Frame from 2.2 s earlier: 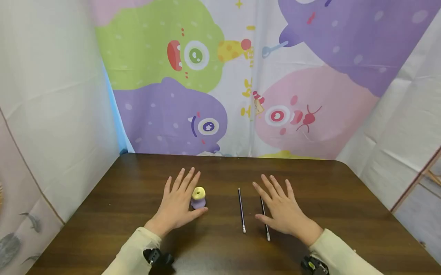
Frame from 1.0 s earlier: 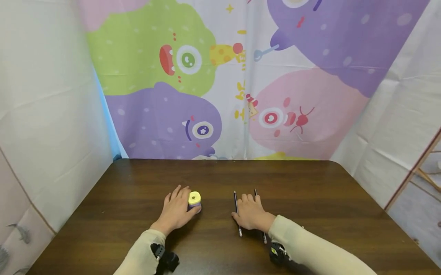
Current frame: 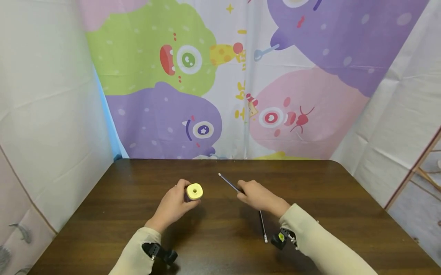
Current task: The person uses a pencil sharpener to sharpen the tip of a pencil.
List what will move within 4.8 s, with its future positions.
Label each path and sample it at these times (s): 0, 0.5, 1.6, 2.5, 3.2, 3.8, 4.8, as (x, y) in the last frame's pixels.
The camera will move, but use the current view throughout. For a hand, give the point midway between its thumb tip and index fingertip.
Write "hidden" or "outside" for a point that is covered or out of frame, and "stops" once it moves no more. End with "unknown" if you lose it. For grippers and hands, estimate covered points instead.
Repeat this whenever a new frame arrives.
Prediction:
purple pencil sharpener with yellow lid: (194, 193) (195, 191) (202, 197) (208, 204) (208, 208) (207, 206) (204, 203)
dark blue pencil: (238, 190) (241, 187) (245, 198) (242, 202) (240, 205) (240, 204) (236, 202)
left hand: (194, 191) (197, 191) (205, 195) (212, 201) (214, 205) (213, 204) (210, 201)
right hand: (238, 191) (241, 189) (248, 196) (244, 199) (237, 201) (235, 199) (229, 200)

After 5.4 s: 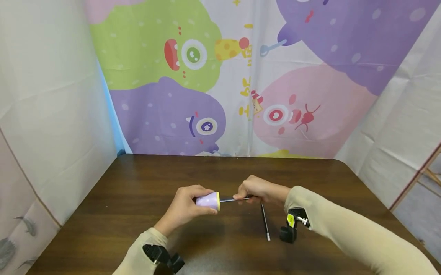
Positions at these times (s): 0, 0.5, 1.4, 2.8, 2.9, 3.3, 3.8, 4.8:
right hand: (235, 197) (237, 198) (236, 200) (241, 204) (241, 203) (239, 200) (242, 199) (241, 204)

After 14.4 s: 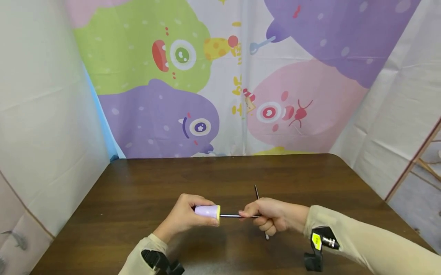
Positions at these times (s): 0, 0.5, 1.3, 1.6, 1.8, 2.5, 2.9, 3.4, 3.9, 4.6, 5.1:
purple pencil sharpener with yellow lid: (207, 213) (202, 207) (203, 208) (203, 208) (203, 208) (206, 212) (203, 209) (200, 207) (202, 209) (203, 210) (206, 213)
dark blue pencil: (240, 216) (236, 206) (236, 205) (236, 207) (236, 206) (239, 214) (236, 211) (234, 206) (235, 209) (236, 210) (238, 214)
left hand: (215, 211) (209, 203) (209, 203) (209, 204) (210, 204) (213, 208) (211, 207) (207, 203) (208, 204) (210, 206) (213, 209)
right hand: (240, 212) (235, 203) (230, 201) (230, 202) (229, 203) (234, 211) (233, 212) (234, 202) (231, 203) (231, 209) (238, 212)

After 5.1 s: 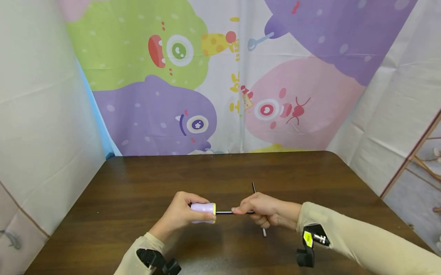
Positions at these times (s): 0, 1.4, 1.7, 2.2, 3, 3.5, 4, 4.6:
right hand: (235, 210) (229, 203) (229, 205) (232, 209) (231, 208) (234, 201) (228, 204) (231, 209)

